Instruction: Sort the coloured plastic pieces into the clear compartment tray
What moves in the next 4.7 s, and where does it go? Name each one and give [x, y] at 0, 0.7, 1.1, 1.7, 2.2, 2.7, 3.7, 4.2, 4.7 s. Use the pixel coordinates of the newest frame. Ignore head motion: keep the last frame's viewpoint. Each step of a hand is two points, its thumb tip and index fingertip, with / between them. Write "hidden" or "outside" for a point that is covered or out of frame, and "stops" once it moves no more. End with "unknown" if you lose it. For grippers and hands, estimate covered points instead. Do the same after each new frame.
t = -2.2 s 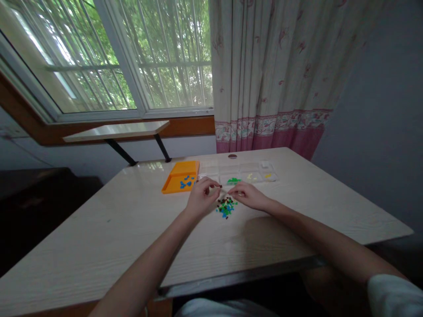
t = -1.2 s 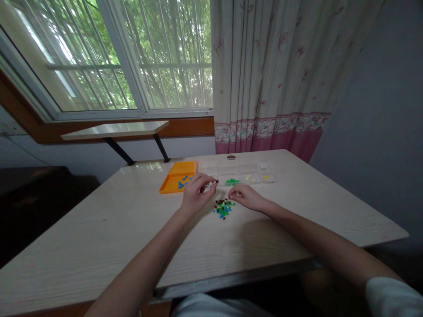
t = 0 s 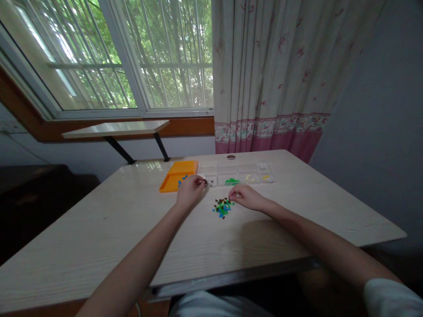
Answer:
small dark brown plastic piece: hidden hidden [227, 190] [214, 178] [214, 179] [214, 179] hidden hidden hidden
left hand: [204, 182]/[204, 182] [229, 198]/[228, 193] [227, 193]/[227, 192] [212, 182]/[213, 180] [212, 184]/[213, 181] [212, 184]/[213, 181] [229, 196]/[229, 196] stops
right hand: [231, 198]/[230, 200] [230, 191]/[228, 191] [230, 190]/[229, 190] [238, 201]/[233, 201] [237, 204]/[235, 204] [237, 205]/[234, 205] [232, 196]/[231, 193] [231, 197]/[229, 194] [230, 197]/[226, 193]

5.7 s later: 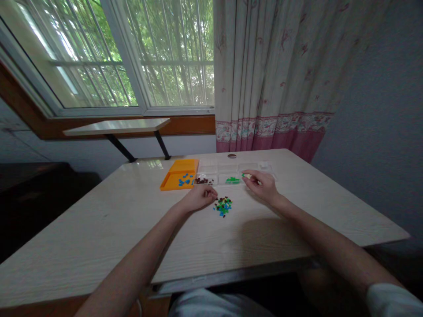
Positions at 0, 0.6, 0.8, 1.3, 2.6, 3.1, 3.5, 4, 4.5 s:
small green plastic piece: hidden hidden hidden hidden hidden hidden hidden [228, 194] [242, 177]
right hand: [245, 179]/[242, 174] [243, 180]/[240, 175] [242, 179]/[240, 174] [240, 177]/[239, 173] [234, 199]/[227, 199] [230, 199]/[227, 198] [228, 199]/[228, 198] [230, 195]/[229, 195] [244, 178]/[243, 176]

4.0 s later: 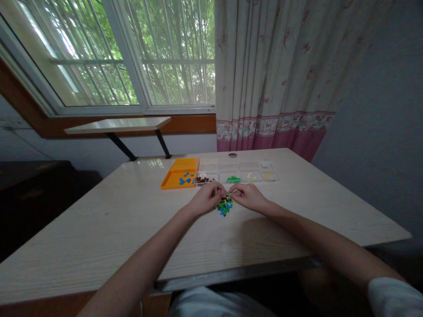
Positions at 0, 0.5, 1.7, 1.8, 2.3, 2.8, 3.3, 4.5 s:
small green plastic piece: [229, 193] [243, 176] [241, 175] [240, 176] hidden hidden hidden hidden
small dark brown plastic piece: hidden hidden hidden hidden [225, 195] [227, 193] [221, 185] [199, 177]
left hand: [222, 192]/[224, 194] [218, 200]/[218, 199] [217, 196]/[219, 198] [218, 195]/[219, 197] [221, 196]/[224, 197] [223, 196]/[225, 196] [219, 187]/[220, 186] [199, 176]/[199, 175]
right hand: [231, 195]/[230, 194] [245, 178]/[244, 176] [243, 176]/[242, 176] [242, 176]/[241, 174] [229, 199]/[226, 194] [230, 196]/[228, 194] [233, 197]/[231, 197] [235, 200]/[233, 200]

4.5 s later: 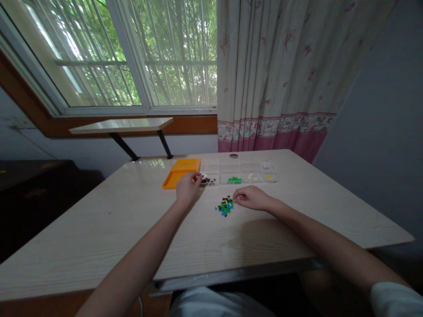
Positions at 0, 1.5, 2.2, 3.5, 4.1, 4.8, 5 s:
small yellow plastic piece: hidden hidden [249, 172] [258, 172] hidden hidden hidden
small blue plastic piece: hidden hidden hidden hidden [229, 194] [223, 184] [219, 178]
left hand: [201, 176]/[201, 176] [227, 196]/[227, 196] [217, 211]/[215, 210] [221, 192]/[222, 195] [228, 193]/[228, 195] [222, 186]/[222, 185] [217, 180]/[216, 179]
right hand: [236, 200]/[234, 200] [233, 195]/[230, 195] [250, 175]/[247, 173] [260, 174]/[257, 174] [232, 196]/[231, 195] [233, 195]/[232, 194] [235, 200]/[232, 201]

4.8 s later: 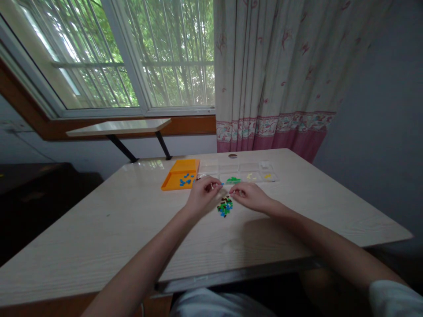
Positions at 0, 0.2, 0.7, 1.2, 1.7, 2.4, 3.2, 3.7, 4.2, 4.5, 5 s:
small blue plastic piece: [222, 184] [217, 179] [219, 180] [219, 180] [190, 177] hidden hidden hidden hidden hidden hidden
small dark brown plastic piece: hidden hidden hidden hidden hidden [229, 196] [229, 195] [229, 195] [224, 189] [221, 183] [221, 181]
left hand: [221, 187]/[221, 186] [215, 180]/[215, 180] [218, 182]/[218, 182] [218, 182]/[218, 182] [188, 177]/[188, 178] [226, 200]/[227, 199] [227, 198]/[227, 197] [226, 197]/[228, 196] [222, 191]/[223, 190] [219, 185]/[220, 183] [219, 184]/[219, 181]

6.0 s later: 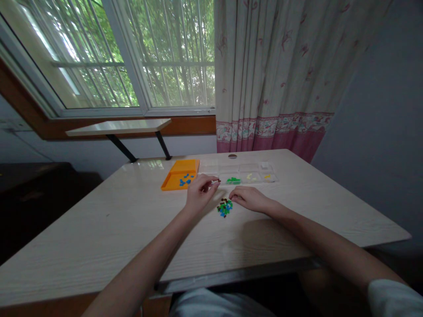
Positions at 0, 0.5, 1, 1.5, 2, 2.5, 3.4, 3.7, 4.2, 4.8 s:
small dark brown plastic piece: [219, 180] [204, 179] [207, 181] hidden hidden hidden hidden hidden hidden hidden
small dark brown plastic piece: hidden hidden hidden hidden hidden [228, 195] [229, 194] [222, 185] [218, 178] [217, 178]
left hand: [218, 184]/[218, 181] [204, 179]/[204, 179] [205, 182]/[206, 181] [230, 201]/[233, 200] [228, 199]/[230, 199] [228, 196]/[228, 199] [227, 196]/[228, 195] [221, 187]/[221, 186] [216, 181]/[216, 180] [215, 181]/[216, 180]

